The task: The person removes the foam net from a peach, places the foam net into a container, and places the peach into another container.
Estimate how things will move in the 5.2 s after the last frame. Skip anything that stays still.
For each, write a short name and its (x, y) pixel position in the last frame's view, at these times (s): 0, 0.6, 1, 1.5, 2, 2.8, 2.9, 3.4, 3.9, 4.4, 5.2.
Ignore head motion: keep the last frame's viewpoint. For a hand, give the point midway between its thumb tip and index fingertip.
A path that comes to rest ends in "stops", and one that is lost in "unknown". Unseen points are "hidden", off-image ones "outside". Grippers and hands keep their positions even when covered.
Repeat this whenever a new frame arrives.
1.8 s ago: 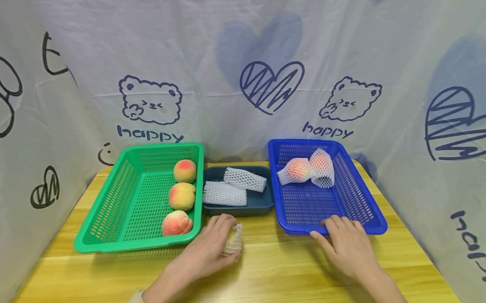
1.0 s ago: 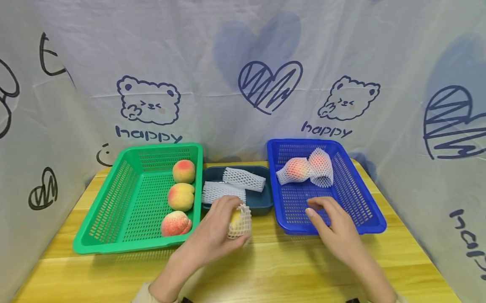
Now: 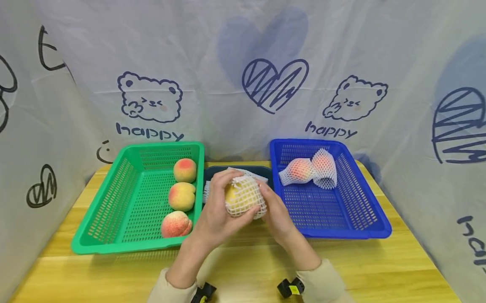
yellow peach: (241, 196) (244, 195) (249, 194) (255, 188) (254, 188) (251, 192) (249, 193) (245, 196) (243, 195) (235, 191) (175, 185)
white foam net: (246, 197) (247, 193) (251, 192) (256, 186) (255, 187) (250, 192) (249, 193) (245, 194) (245, 193) (251, 190) (247, 179)
left hand: (248, 189) (248, 188) (248, 189) (233, 182) (235, 186) (241, 194) (242, 195) (242, 197) (241, 196) (235, 189) (176, 180)
right hand: (251, 182) (251, 179) (256, 178) (264, 176) (264, 176) (258, 178) (256, 180) (253, 181) (257, 179) (261, 179) (261, 173)

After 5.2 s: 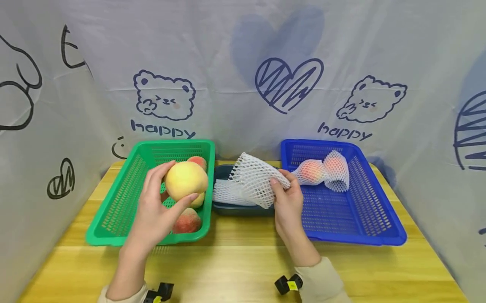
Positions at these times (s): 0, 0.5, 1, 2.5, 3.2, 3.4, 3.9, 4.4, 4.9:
yellow peach: (186, 183) (150, 194) (135, 207) (155, 222) stops
white foam net: (257, 179) (248, 183) (238, 191) (234, 193) (240, 193) stops
left hand: (188, 178) (151, 189) (139, 198) (161, 209) (160, 219) (163, 227) (171, 235) stops
right hand: (271, 174) (261, 175) (247, 182) (244, 188) (249, 176) (256, 173) (287, 155) (295, 145) (298, 157)

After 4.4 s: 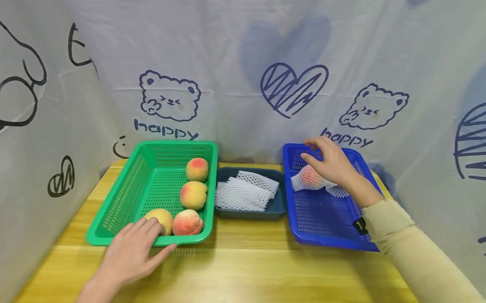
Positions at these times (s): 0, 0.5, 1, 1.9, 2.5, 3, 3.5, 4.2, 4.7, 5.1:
pink-red peach: (312, 177) (312, 177) (312, 177) (311, 176) (315, 167) (319, 161) (311, 170) (273, 208) (253, 231) (248, 246)
white foam net: (307, 178) (307, 178) (307, 178) (306, 177) (309, 168) (314, 162) (306, 171) (267, 211) (246, 235) (241, 250)
right hand: (299, 149) (300, 161) (296, 174) (298, 174) (301, 164) (305, 158) (296, 165) (260, 203) (242, 227) (239, 241)

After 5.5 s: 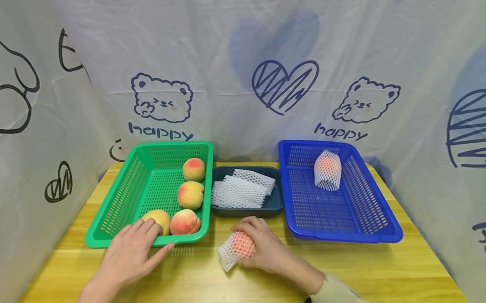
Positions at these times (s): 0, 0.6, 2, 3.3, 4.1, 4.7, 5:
pink-red peach: (244, 244) (247, 251) (246, 262) (249, 265) stops
white foam net: (237, 249) (242, 255) (240, 265) (246, 268) stops
left hand: (169, 238) (169, 238) (169, 239) (169, 238) (170, 238) (179, 222) (197, 222)
right hand: (236, 241) (234, 245) (233, 254) (295, 215) (318, 226) stops

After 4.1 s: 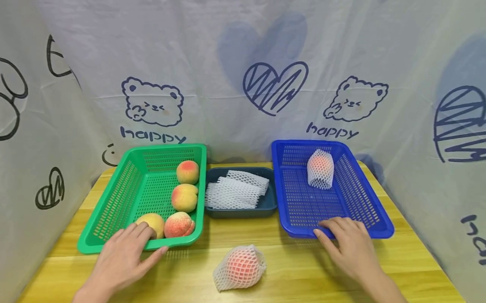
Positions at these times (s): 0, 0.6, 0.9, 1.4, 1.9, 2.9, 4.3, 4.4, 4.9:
pink-red peach: (244, 266) (244, 266) (244, 266) (244, 266) (244, 266) (243, 265) (242, 211) (243, 208) (245, 200)
white foam net: (240, 268) (240, 268) (240, 268) (240, 268) (240, 268) (242, 266) (245, 210) (246, 206) (246, 199)
left hand: (164, 241) (172, 225) (191, 224) (223, 234) (242, 241) (244, 258) (244, 209) (244, 205) (246, 198)
right hand: (312, 224) (311, 228) (311, 227) (311, 228) (311, 228) (311, 227) (252, 198) (248, 196) (245, 189)

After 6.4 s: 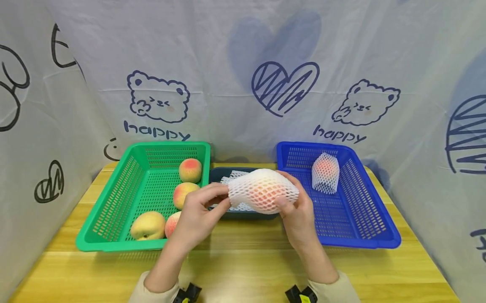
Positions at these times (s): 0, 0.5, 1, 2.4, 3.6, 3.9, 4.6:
pink-red peach: (265, 191) (256, 196) (253, 198) (239, 196) (165, 172) (163, 160) (161, 167)
white foam net: (261, 191) (251, 195) (248, 198) (248, 195) (244, 186) (242, 191) (232, 196)
left hand: (232, 195) (230, 192) (236, 197) (237, 195) (168, 167) (167, 154) (163, 161)
right hand: (272, 181) (261, 187) (258, 188) (262, 185) (259, 182) (260, 181) (249, 184)

